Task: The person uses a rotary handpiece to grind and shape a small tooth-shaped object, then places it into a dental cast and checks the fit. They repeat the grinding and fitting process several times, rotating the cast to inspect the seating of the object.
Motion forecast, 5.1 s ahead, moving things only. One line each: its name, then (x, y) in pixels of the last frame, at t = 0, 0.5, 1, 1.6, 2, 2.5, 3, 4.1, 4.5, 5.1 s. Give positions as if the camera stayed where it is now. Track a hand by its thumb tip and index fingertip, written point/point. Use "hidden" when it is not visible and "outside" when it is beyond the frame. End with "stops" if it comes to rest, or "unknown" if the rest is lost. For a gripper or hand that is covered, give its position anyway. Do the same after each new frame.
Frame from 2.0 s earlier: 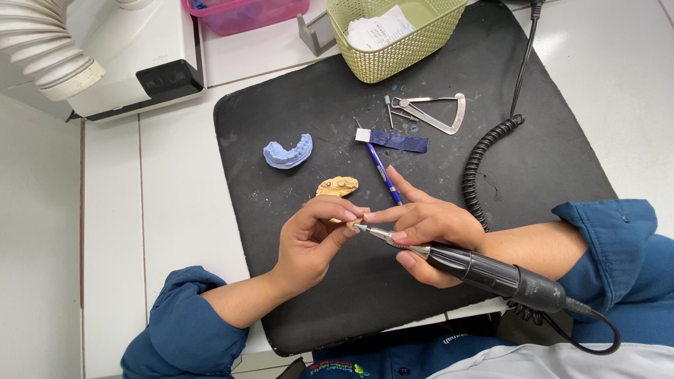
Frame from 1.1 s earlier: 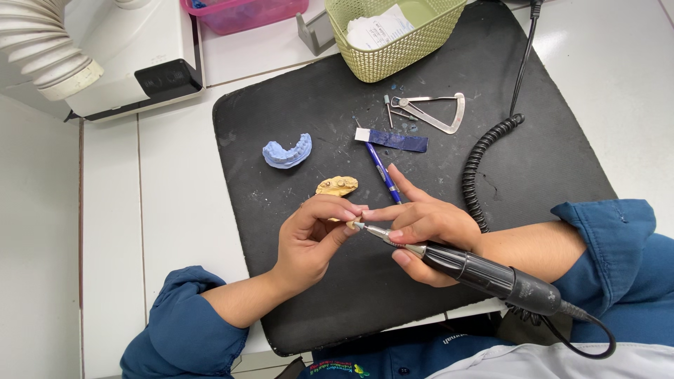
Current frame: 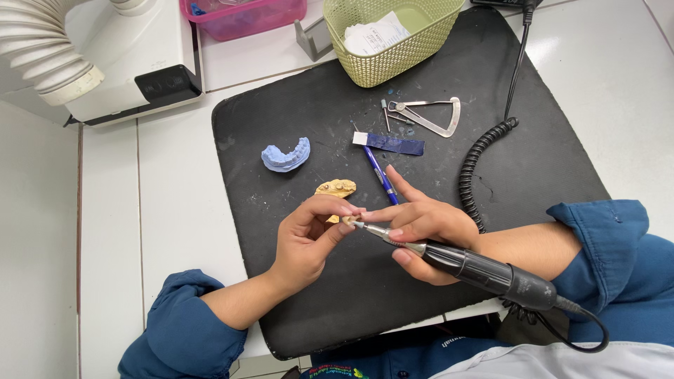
black rotary handpiece: (465, 266) (463, 232) (456, 230) (457, 236) (463, 259) (460, 269) (460, 263) (461, 267) stops
small tooth-shaped dental crown: (349, 220) (263, 135) (293, 159) (327, 186) (349, 209) (353, 214) (352, 216) stops
left hand: (347, 227)/(349, 214) (262, 144)/(257, 131) (232, 135)/(236, 132) (325, 195)/(321, 181) (346, 220)/(348, 200) (352, 223)/(349, 208) stops
right hand: (399, 250)/(398, 237) (399, 211)/(401, 197) (393, 208)/(394, 195) (397, 215)/(397, 198) (401, 240)/(398, 225) (391, 241)/(387, 229) (391, 240)/(387, 230) (390, 242)/(388, 232) (392, 244)/(389, 233) (391, 249)/(388, 237)

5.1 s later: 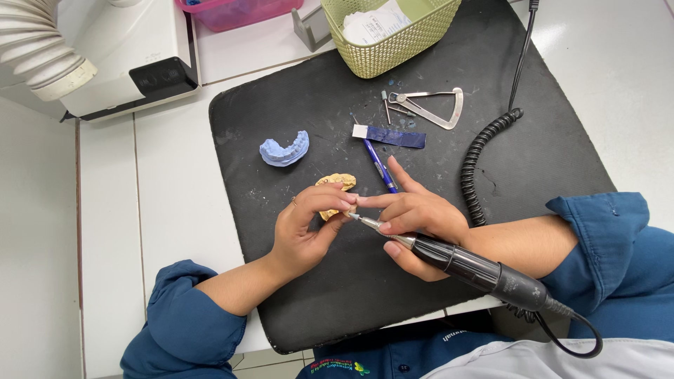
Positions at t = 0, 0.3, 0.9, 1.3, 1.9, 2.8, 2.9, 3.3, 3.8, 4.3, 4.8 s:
black rotary handpiece: (461, 263) (461, 262) (465, 260) (463, 260) (469, 255) (465, 229) (465, 229) (458, 224) (446, 220) (450, 209) (450, 207)
small tooth-shaped dental crown: (349, 213) (350, 212) (350, 209) (352, 208) (351, 204) hidden hidden hidden (315, 171) (329, 174) (327, 182)
left hand: (351, 215)/(347, 205) (352, 217)/(347, 205) (352, 217)/(348, 201) (351, 217)/(347, 200) (345, 215)/(347, 194) (306, 169)/(320, 150) (310, 170)/(319, 158) (305, 167)/(318, 153) (319, 176)/(311, 164) (323, 179)/(327, 164) (335, 185)/(330, 177)
right hand: (391, 242)/(387, 230) (391, 239)/(387, 226) (396, 235)/(393, 222) (392, 234)/(390, 221) (401, 229)/(399, 215) (398, 202)/(400, 188) (398, 203)/(399, 189) (393, 196)/(397, 180) (381, 196)/(383, 173) (385, 185)/(381, 174) (386, 182)/(380, 173)

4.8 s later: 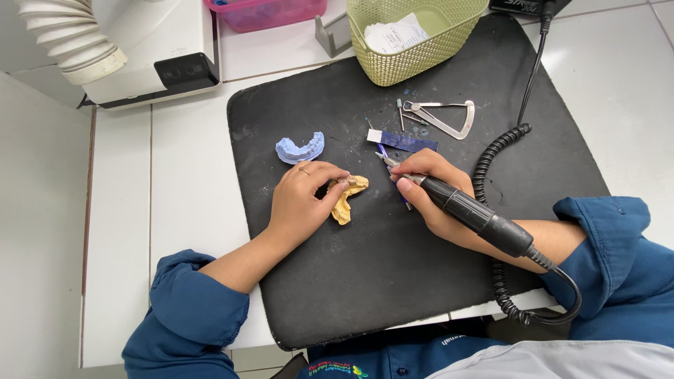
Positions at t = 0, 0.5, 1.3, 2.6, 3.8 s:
left hand: (348, 184)/(344, 176) (346, 185)/(343, 178) (334, 177)/(341, 174) (344, 182)/(348, 171) (345, 183)/(337, 170)

